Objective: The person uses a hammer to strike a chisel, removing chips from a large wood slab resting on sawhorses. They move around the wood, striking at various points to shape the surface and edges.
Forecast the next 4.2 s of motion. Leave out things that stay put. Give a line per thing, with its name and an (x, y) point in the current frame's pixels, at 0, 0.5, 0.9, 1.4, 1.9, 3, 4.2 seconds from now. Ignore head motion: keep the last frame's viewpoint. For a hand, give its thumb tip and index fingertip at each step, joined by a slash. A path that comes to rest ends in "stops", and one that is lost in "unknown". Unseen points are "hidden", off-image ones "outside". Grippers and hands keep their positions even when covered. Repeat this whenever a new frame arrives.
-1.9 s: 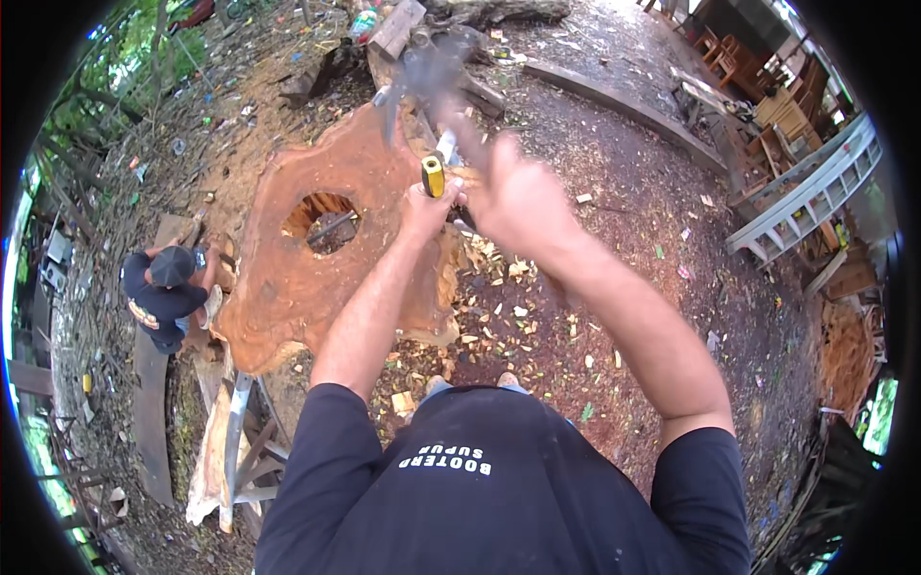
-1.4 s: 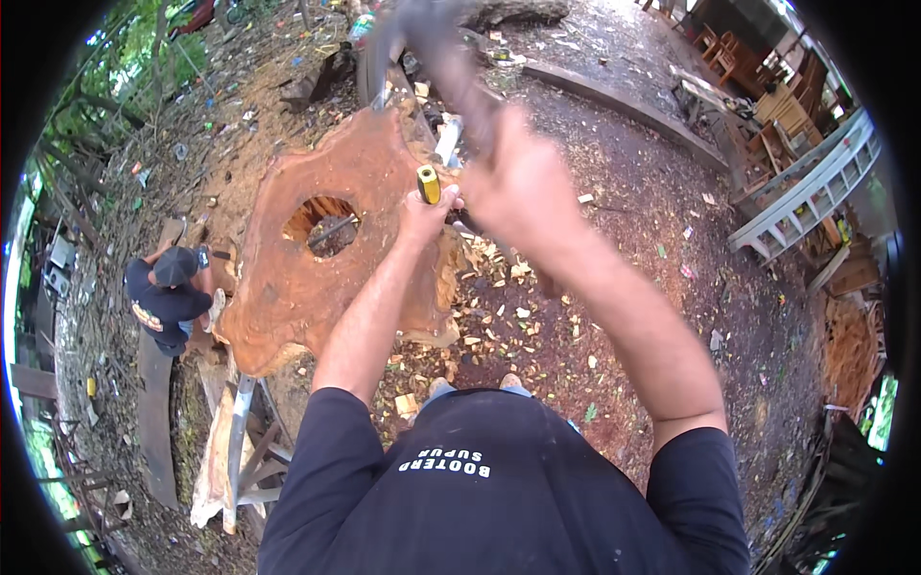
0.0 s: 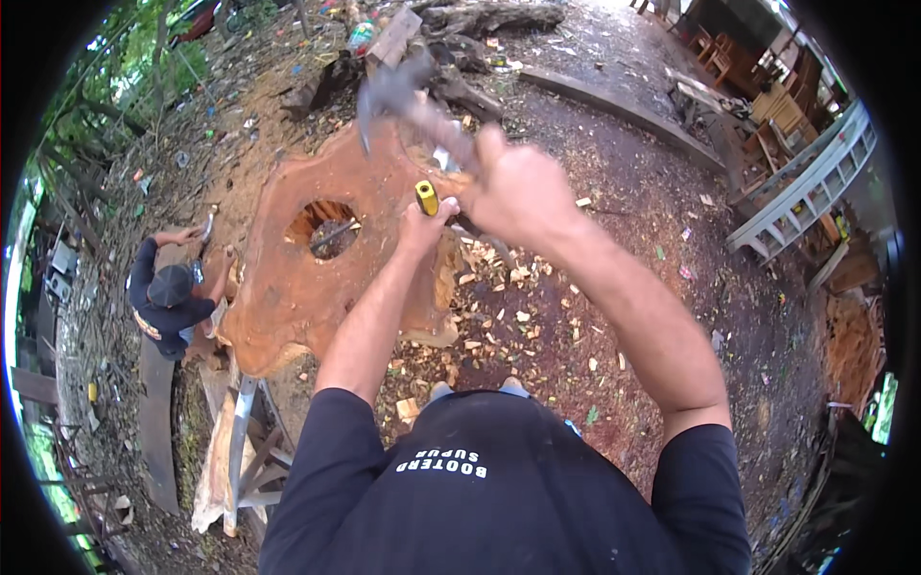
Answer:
claw hammer with wooden handle: (443, 132) (461, 149) (449, 206) (477, 201) (567, 311) (502, 208) hidden
chisel with yellow and black handle: (429, 203) (437, 207) (420, 209) (444, 217) (450, 186) (370, 247) (408, 174)
left hand: (458, 195)/(454, 198) (456, 203)/(451, 206) (453, 199)/(447, 202) (464, 210)/(453, 214) (479, 168)/(472, 181) (378, 215)/(377, 228) (436, 158)/(429, 170)
right hand: (492, 171)/(502, 153) (499, 187)/(508, 164) (498, 226)/(505, 210) (508, 232)/(517, 217) (561, 331)/(568, 324) (520, 269)/(519, 246) (579, 437)/(581, 444)

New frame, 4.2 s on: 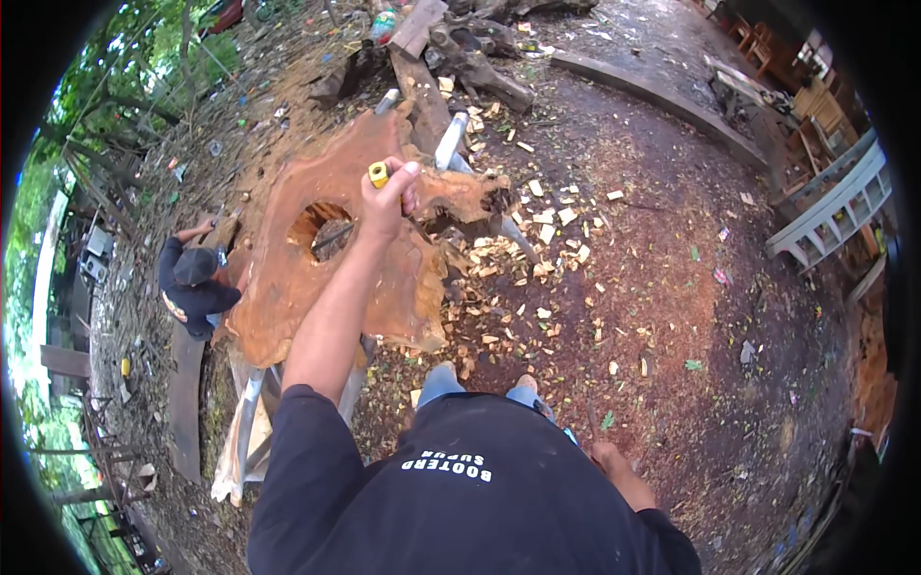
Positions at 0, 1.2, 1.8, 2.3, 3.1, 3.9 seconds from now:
claw hammer with wooden handle: hidden (500, 226) (504, 199) (499, 227) (494, 281) (557, 357)
chisel with yellow and black handle: (384, 181) (457, 207) (466, 210) (468, 212) (401, 152) (432, 203)
left hand: (412, 162)/(406, 175) (482, 209)/(473, 209) (486, 209)/(474, 213) (487, 216)/(482, 208) (433, 137)/(420, 149) (464, 202)/(449, 211)
right hand: (587, 446)/(588, 454) (546, 297)/(555, 276) (543, 280)/(550, 262) (531, 303)/(546, 284) (481, 332)/(491, 318) (543, 370)/(546, 371)

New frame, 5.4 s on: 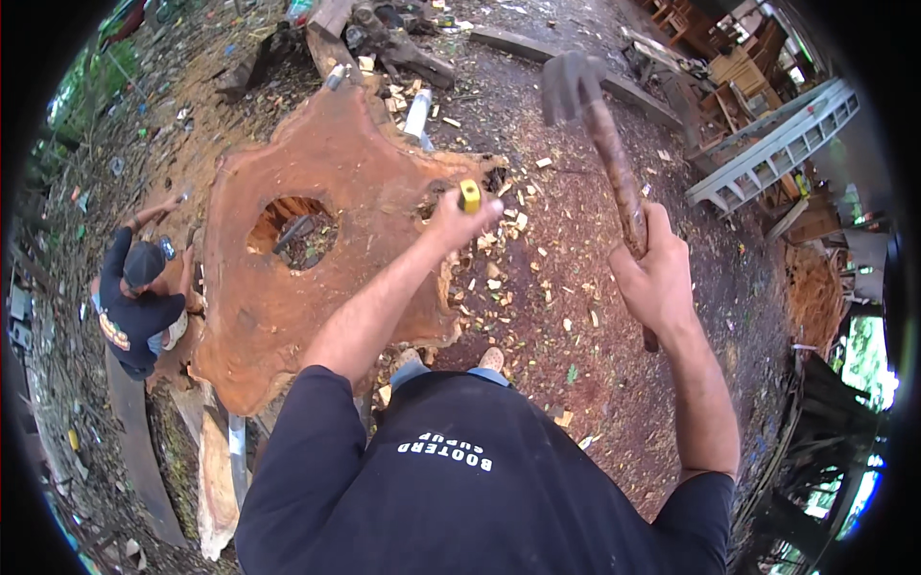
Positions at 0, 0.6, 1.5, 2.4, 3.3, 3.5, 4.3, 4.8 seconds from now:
claw hammer with wooden handle: (616, 170) (595, 287) (624, 276) (597, 293) (511, 190) (673, 89) (506, 211) (496, 229)
chisel with yellow and black handle: (469, 201) (460, 181) (445, 194) (433, 213) (440, 207) (430, 212) (448, 213) (440, 218)
left hand: (495, 199)/(481, 204) (496, 189)/(478, 190) (484, 201)/(463, 195) (472, 204)/(453, 219) (473, 198)/(458, 210) (474, 200)/(453, 211) (481, 205)/(468, 215) (475, 204)/(461, 215)
right hand: (616, 244)/(628, 222) (589, 326)/(593, 310) (590, 325)/(603, 306) (574, 330)/(581, 317) (549, 231)/(555, 214) (620, 147)/(629, 136) (552, 260)/(558, 238) (537, 263)/(546, 240)

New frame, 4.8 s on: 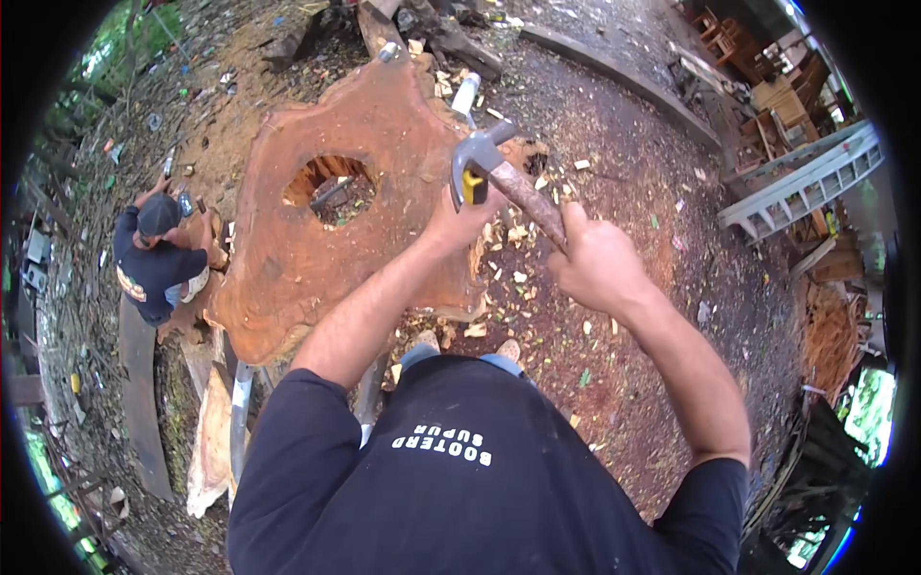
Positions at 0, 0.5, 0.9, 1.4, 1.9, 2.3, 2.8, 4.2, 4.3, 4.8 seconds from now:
claw hammer with wooden handle: (530, 201) (526, 206) (714, 99) (714, 109) (664, 103) (524, 173) (498, 216) (633, 264) (631, 262) (799, 133)
chisel with yellow and black handle: (473, 190) (475, 194) (463, 194) (457, 196) (454, 197) (453, 197) (465, 225) (476, 167) stops
left hand: (510, 179)/(495, 190) (507, 188)/(495, 198) (499, 190)/(487, 203) (490, 192)/(479, 203) (489, 191)/(480, 202) (485, 193)/(480, 199) (485, 221)/(472, 213) (517, 170)/(496, 176) (516, 172)/(496, 177) (512, 165)/(494, 172)
right hand: (567, 238)/(577, 217) (566, 235)/(578, 213) (633, 159)/(647, 145) (652, 147)/(663, 126) (641, 144)/(653, 122) (570, 221)/(578, 199) (544, 256)/(550, 235) (624, 308)/(627, 296) (622, 308)/(624, 296) (709, 145)/(728, 133)

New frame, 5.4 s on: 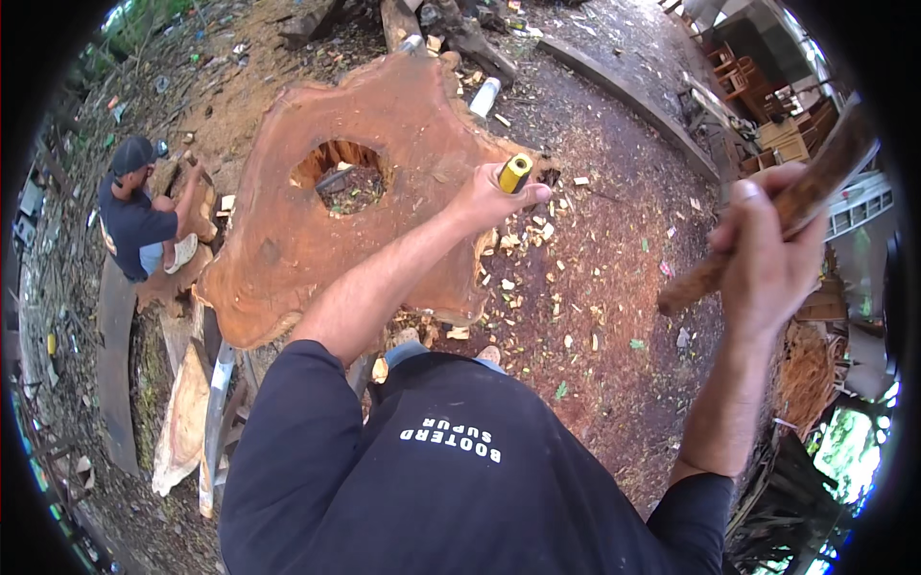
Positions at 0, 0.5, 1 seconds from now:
claw hammer with wooden handle: (806, 194) (748, 161) (614, 216)
chisel with yellow and black handle: (512, 178) (496, 179) (528, 204)
left hand: (547, 189)/(527, 188) (530, 185)/(513, 188) (552, 220)/(529, 212)
right hand: (716, 188)/(732, 172) (680, 198)/(691, 186) (606, 255)/(614, 243)

